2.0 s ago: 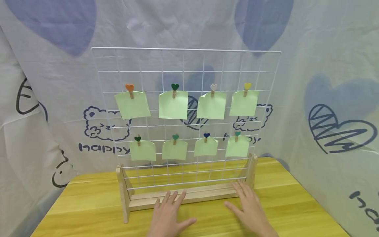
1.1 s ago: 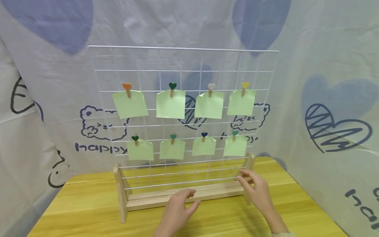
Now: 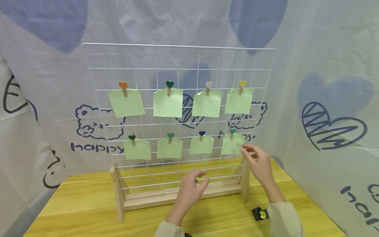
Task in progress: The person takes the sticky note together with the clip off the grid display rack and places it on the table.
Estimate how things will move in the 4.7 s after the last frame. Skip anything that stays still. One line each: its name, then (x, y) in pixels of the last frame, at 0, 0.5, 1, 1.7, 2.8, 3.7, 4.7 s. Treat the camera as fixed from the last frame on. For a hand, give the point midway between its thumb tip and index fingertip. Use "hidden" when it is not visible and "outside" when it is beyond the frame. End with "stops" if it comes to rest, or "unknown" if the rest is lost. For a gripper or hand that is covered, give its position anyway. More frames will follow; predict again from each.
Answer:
teal heart clothespin: (232, 134) (232, 134) (232, 134) (232, 134) (232, 133) (232, 133) (236, 127)
left hand: (206, 173) (215, 163) (217, 156) (223, 150) (225, 149) (223, 149) (225, 153)
right hand: (239, 147) (239, 137) (234, 130) (228, 129) (228, 129) (229, 129) (235, 123)

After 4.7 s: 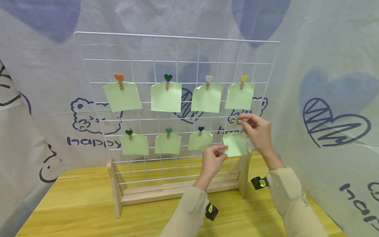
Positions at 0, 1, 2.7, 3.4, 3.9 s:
light green sticky note: (235, 144) (233, 158) (240, 190) (250, 202) (252, 204)
teal heart clothespin: (236, 123) (250, 140) (263, 185) (267, 194) (268, 198)
left hand: (224, 150) (222, 163) (229, 192) (238, 203) (241, 205)
right hand: (236, 119) (249, 137) (259, 178) (262, 188) (262, 192)

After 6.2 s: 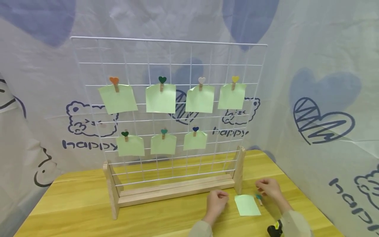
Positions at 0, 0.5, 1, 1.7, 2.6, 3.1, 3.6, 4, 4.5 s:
left hand: (225, 193) (219, 183) (213, 175) (206, 166) (195, 150) (188, 145) stops
right hand: (252, 181) (242, 171) (231, 164) (218, 156) (210, 138) (202, 130) (197, 127) (194, 126) (193, 126)

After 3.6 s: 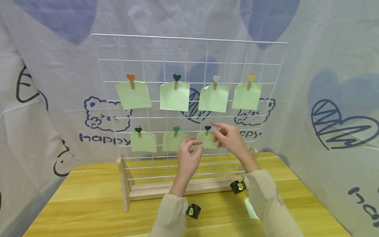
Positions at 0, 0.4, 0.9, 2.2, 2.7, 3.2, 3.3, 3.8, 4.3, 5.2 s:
light green sticky note: (207, 140) (207, 140) (206, 141) (207, 141) (208, 142) (208, 142) (208, 144) (209, 149) (210, 155) (212, 169)
dark blue heart clothespin: (207, 130) (207, 130) (208, 129) (207, 130) (208, 128) (212, 126) (212, 127) (215, 132) (221, 139) (228, 157)
left hand: (201, 143) (201, 142) (200, 142) (199, 143) (199, 143) (199, 145) (199, 145) (200, 150) (201, 156) (203, 168)
right hand: (209, 127) (206, 125) (205, 125) (205, 127) (206, 125) (210, 123) (210, 124) (214, 129) (219, 135) (227, 154)

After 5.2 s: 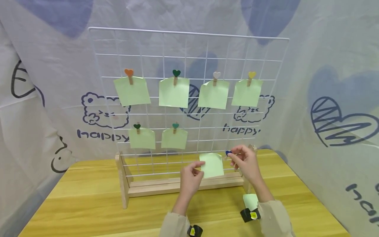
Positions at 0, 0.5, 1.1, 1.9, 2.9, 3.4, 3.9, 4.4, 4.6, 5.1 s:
light green sticky note: (211, 166) (218, 176) (223, 187) (227, 196) (230, 202) (231, 204) (231, 205) (227, 207) stops
dark blue heart clothespin: (227, 155) (233, 166) (238, 178) (243, 193) (243, 202) stops
left hand: (202, 165) (207, 175) (212, 185) (215, 192) (219, 200) (220, 201) (219, 200) (216, 195) (214, 192) (209, 186)
right hand: (227, 152) (231, 162) (236, 173) (240, 187) (240, 194) (239, 194) (239, 194) (237, 188) (234, 185) (225, 180)

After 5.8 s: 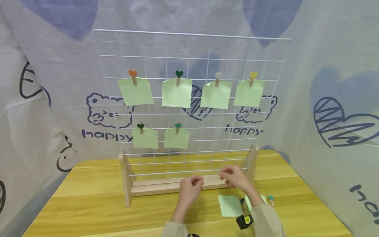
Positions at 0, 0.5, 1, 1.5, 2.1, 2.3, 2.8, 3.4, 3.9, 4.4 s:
left hand: (202, 177) (195, 170) (189, 162) (185, 156) (180, 148) (178, 145) (170, 141) (166, 139) stops
right hand: (217, 171) (207, 164) (199, 159) (194, 148) (190, 138) (189, 134) (182, 128) (179, 124) stops

